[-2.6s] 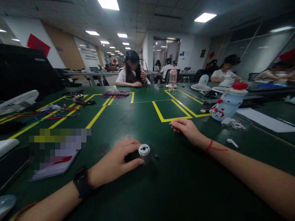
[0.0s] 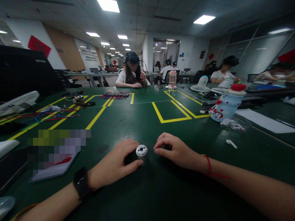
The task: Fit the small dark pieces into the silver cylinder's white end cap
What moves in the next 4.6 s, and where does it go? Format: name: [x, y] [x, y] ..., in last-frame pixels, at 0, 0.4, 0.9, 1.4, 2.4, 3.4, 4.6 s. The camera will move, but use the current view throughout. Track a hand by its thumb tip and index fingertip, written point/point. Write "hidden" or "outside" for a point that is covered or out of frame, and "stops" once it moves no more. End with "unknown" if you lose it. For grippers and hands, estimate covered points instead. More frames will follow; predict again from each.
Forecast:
small dark metal piece: [154, 150] [154, 156] [155, 156] [155, 156] [145, 148] stops
left hand: [143, 161]/[145, 154] [141, 161]/[144, 153] [141, 161]/[144, 152] [141, 161]/[144, 152] [146, 161]/[150, 153] [99, 136]/[85, 140] [146, 163]/[148, 152]
right hand: [155, 151]/[154, 150] [156, 157]/[154, 156] [165, 130]/[164, 132] [162, 142]/[161, 139] [148, 149]/[145, 147] [163, 130]/[161, 130] [151, 144]/[147, 140]

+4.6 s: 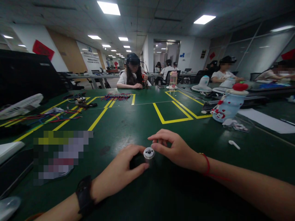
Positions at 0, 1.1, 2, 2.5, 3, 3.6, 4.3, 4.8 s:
silver cylinder with white end cap: [149, 157] [141, 157] [140, 156] [146, 157] [147, 157] [138, 155] [146, 155] [144, 154]
small dark metal piece: [149, 152] [153, 158] [155, 158] [145, 151] [142, 150] [138, 150] [145, 148] [154, 157]
left hand: [147, 165]/[149, 153] [142, 163]/[144, 156] [143, 161]/[144, 155] [149, 163]/[150, 157] [150, 164]/[153, 154] [139, 161]/[140, 157] [147, 161]/[149, 156] [146, 161]/[147, 156]
right hand: [153, 146]/[148, 141] [155, 160]/[152, 158] [157, 160]/[154, 154] [148, 152]/[144, 150] [148, 154]/[143, 152] [168, 130]/[166, 131] [147, 148]/[145, 146] [157, 160]/[154, 158]

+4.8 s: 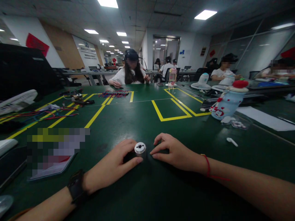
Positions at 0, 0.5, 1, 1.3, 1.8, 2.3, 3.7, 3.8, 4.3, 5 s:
small dark metal piece: [152, 155] [153, 154] [151, 149] [143, 147] [152, 155] [152, 155] [152, 155] [152, 155] [152, 155] [144, 146]
left hand: [143, 158]/[144, 153] [139, 158]/[139, 153] [144, 160]/[145, 155] [145, 161]/[147, 153] [145, 160]/[147, 154] [137, 160]/[137, 155] [140, 159]/[141, 155] [140, 159]/[140, 155] [136, 159]/[136, 149] [144, 158]/[147, 150]
right hand: [154, 158]/[151, 156] [167, 127]/[164, 127] [153, 152]/[151, 150] [147, 147]/[143, 146] [150, 146]/[145, 140] [164, 127]/[163, 130] [154, 157]/[149, 152] [158, 144]/[154, 140] [164, 133]/[163, 134] [148, 146]/[145, 144]

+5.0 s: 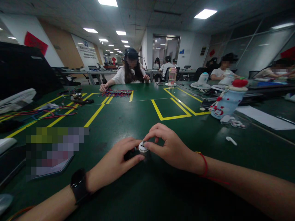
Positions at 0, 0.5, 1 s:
right hand: [147, 145]/[144, 142] [163, 125]/[162, 127] [162, 127]/[160, 129]

